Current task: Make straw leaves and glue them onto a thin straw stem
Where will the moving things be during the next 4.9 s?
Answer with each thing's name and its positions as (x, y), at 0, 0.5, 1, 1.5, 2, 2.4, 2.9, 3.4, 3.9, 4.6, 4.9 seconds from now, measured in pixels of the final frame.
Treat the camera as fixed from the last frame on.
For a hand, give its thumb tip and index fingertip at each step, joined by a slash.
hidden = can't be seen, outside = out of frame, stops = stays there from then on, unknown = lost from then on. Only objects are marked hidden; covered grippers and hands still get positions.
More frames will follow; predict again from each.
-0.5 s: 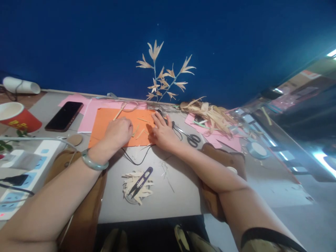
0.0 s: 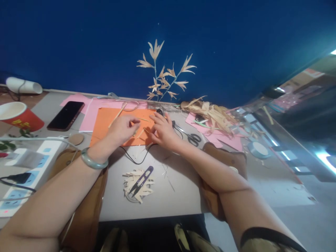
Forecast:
thin straw stem with small leaves: (152, 130) (151, 130) (151, 137) (149, 131) (149, 132) (151, 134) (153, 131) (154, 129) (154, 130) (153, 129) (150, 131)
left hand: (140, 124)/(141, 124) (148, 127)/(147, 128) (143, 128)/(142, 132) (150, 128)/(148, 135) (150, 134)/(148, 136) (153, 138)/(145, 138) (152, 131)/(150, 139) (152, 134)/(146, 135) (153, 136)/(145, 134) (151, 127)/(149, 129) (152, 129)/(148, 130)
right hand: (150, 133)/(152, 136) (153, 130)/(155, 132) (152, 137)/(152, 136) (150, 129)/(152, 132) (150, 130)/(152, 133) (151, 131)/(154, 133) (153, 126)/(157, 130) (153, 127)/(158, 129) (153, 126)/(157, 130) (155, 126)/(156, 129) (152, 133)/(149, 136)

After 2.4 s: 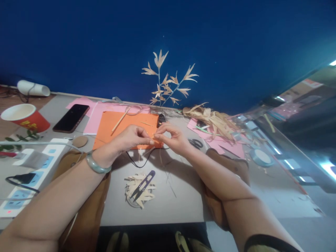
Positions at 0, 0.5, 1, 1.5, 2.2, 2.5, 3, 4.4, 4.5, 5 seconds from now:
left hand: (156, 142)/(148, 142) (156, 135)/(153, 143) (155, 138)/(149, 139) (156, 141)/(148, 139) (155, 131)/(153, 133) (156, 133)/(152, 135) (156, 137)/(154, 139) (155, 135)/(153, 137) (155, 135)/(153, 137) (157, 135)/(154, 134)

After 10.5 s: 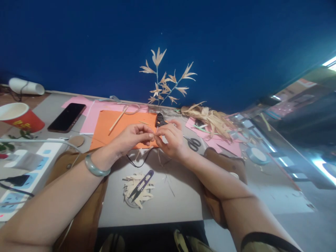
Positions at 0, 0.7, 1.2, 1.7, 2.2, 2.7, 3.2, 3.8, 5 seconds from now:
left hand: (156, 136)/(152, 135) (156, 133)/(152, 136) (155, 132)/(153, 137) (155, 132)/(151, 135) (154, 133)/(149, 135) (153, 130)/(154, 131) (156, 135)/(154, 136) stops

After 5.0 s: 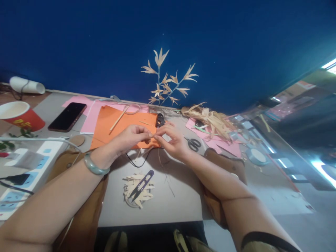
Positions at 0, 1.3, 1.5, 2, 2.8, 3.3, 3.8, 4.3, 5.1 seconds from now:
small straw leaf piece: hidden hidden hidden hidden hidden (134, 139) (134, 139) (134, 139) (142, 143)
left hand: (155, 135)/(150, 139) (154, 129)/(152, 135) (157, 134)/(152, 137) (156, 133)/(151, 135) (156, 139)/(153, 130) (135, 125)/(136, 125) (124, 130)/(123, 132) (131, 133)/(133, 134) (140, 147)/(140, 150)
right hand: (154, 135)/(156, 138) (158, 133)/(160, 137) (157, 133)/(159, 137) (153, 139)/(153, 141) (153, 134)/(154, 138) (154, 133)/(154, 131) (153, 143)/(154, 144) (153, 148)/(155, 148) (160, 155)/(161, 159)

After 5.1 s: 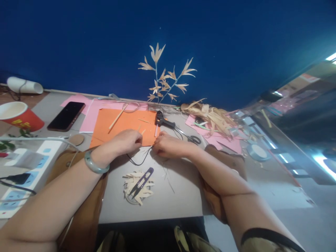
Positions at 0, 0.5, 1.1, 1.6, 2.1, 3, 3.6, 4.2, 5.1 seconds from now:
small straw leaf piece: (141, 141) (148, 138) (150, 135) (149, 134) (151, 133) (150, 129) (152, 135) (153, 134) (154, 132)
left hand: (139, 145)/(139, 148) (152, 138)/(145, 143) (152, 135)/(153, 137) (152, 135)/(148, 135) (152, 131)/(146, 140) (152, 127)/(148, 133) (156, 136)/(153, 139) (155, 135)/(151, 139) (155, 131)/(153, 130)
right hand: (160, 152)/(161, 156) (152, 139)/(154, 140) (153, 135)/(152, 137) (154, 131)/(156, 134) (156, 126)/(161, 132) (154, 137)/(149, 137) (153, 132)/(156, 134) stops

